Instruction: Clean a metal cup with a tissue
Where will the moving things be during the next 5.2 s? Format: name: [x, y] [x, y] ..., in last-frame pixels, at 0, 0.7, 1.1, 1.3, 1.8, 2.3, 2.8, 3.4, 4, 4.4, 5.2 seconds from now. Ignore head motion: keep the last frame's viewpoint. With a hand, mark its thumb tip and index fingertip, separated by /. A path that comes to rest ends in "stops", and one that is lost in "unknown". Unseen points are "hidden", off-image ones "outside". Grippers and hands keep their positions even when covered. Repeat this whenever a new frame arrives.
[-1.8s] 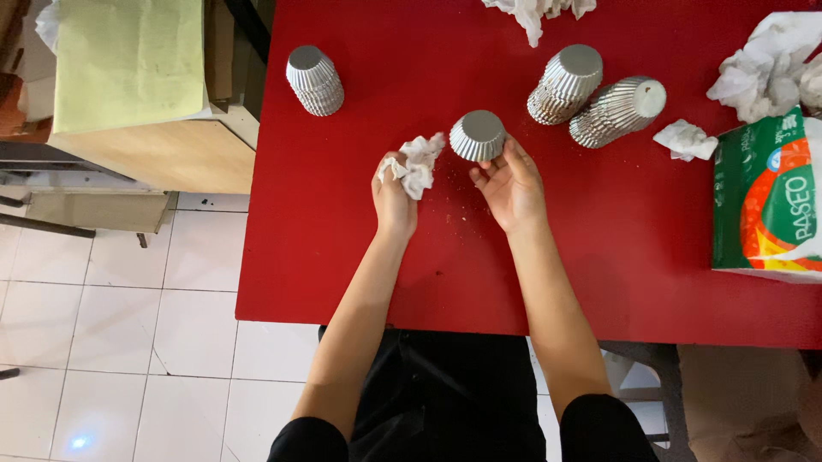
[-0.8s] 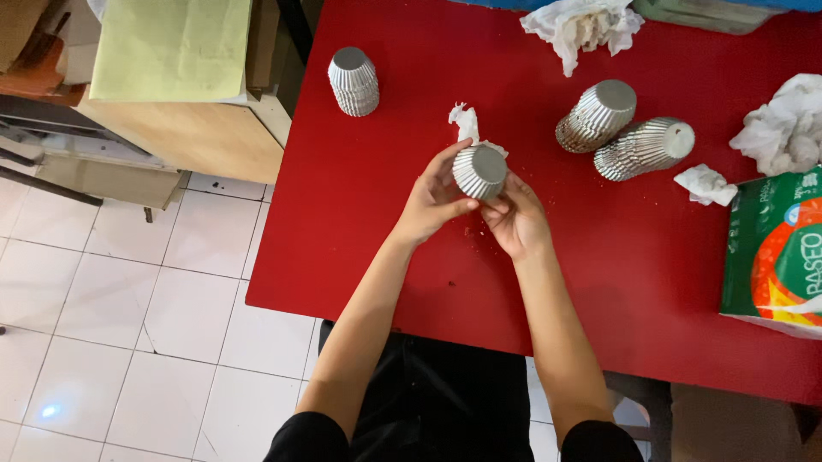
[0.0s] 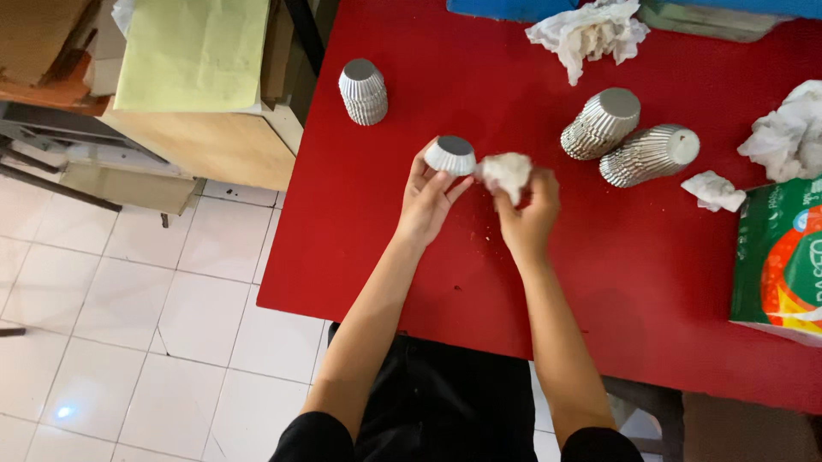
fluted metal cup: [451, 155] [469, 170] [460, 161] [459, 160] [473, 172] [472, 169] [482, 178] [475, 173] [484, 179] [480, 175] [436, 152]
crumpled white tissue: [506, 175] [513, 180] [507, 184] [504, 179] [530, 178] [496, 192] [501, 196] [495, 192] [503, 200] [499, 195] [532, 175]
left hand: [446, 178]/[437, 147] [484, 200]/[460, 158] [465, 188]/[443, 147] [460, 184]/[447, 152] [474, 195]/[469, 161] [480, 198]/[458, 151] [495, 210]/[472, 156] [488, 206]/[460, 151] [498, 217]/[471, 159] [497, 212]/[467, 155] [412, 175]/[433, 170]
right hand: [498, 192]/[520, 182] [477, 199]/[483, 192] [521, 181]/[513, 174] [509, 185]/[529, 168] [496, 193]/[497, 189] [500, 192]/[504, 188] [500, 199]/[497, 197] [489, 201]/[489, 193] [503, 206]/[502, 198] [492, 202]/[493, 193] [542, 182]/[544, 168]

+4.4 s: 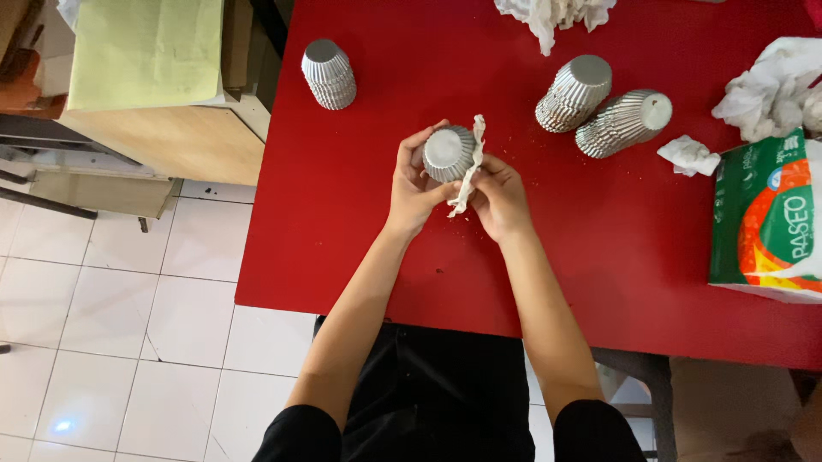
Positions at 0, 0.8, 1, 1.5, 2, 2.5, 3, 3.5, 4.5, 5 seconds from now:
fluted metal cup: [450, 153] [404, 132] [399, 134] [409, 137] [443, 151] [454, 154] [431, 152] [417, 142] [421, 151] [431, 156]
crumpled white tissue: [470, 172] [505, 149] [508, 141] [474, 162] [449, 186] [455, 194] [452, 188] [469, 175] [453, 180] [444, 191]
left hand: [470, 189]/[435, 132] [382, 158]/[403, 151] [367, 150]/[410, 137] [381, 148]/[419, 136] [427, 163]/[433, 133] [434, 172]/[446, 141] [406, 156]/[441, 138] [386, 156]/[430, 148] [391, 156]/[426, 134] [401, 152]/[441, 146]
right hand: [467, 180]/[467, 170] [515, 156]/[517, 141] [511, 156]/[510, 157] [482, 167]/[485, 162] [466, 175]/[466, 183] [463, 184]/[461, 180] [460, 193]/[457, 188] [480, 162]/[476, 166] [457, 180]/[462, 175] [457, 178]/[457, 180]

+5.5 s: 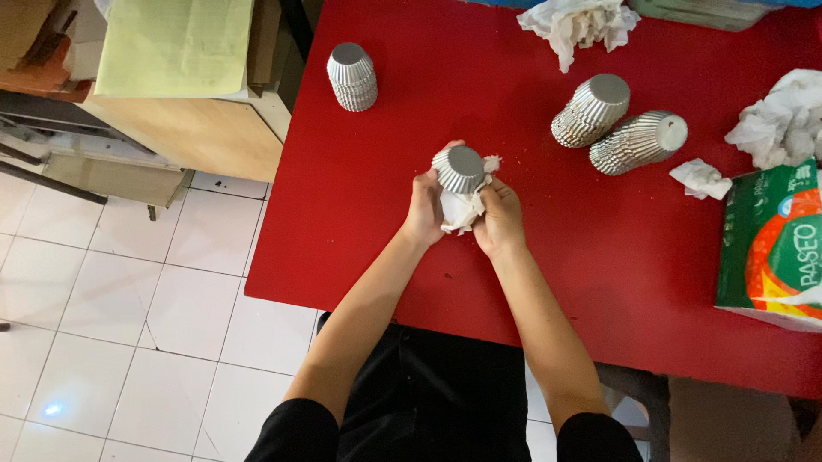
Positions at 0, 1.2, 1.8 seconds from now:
fluted metal cup: [460, 168] [468, 163] [432, 145]
crumpled white tissue: [464, 205] [474, 200] [496, 178]
left hand: [434, 163]/[469, 155] [473, 196]/[453, 144] [413, 161]/[437, 134]
right hand: [470, 193]/[470, 183] [484, 188]/[499, 166] [512, 181]/[540, 154]

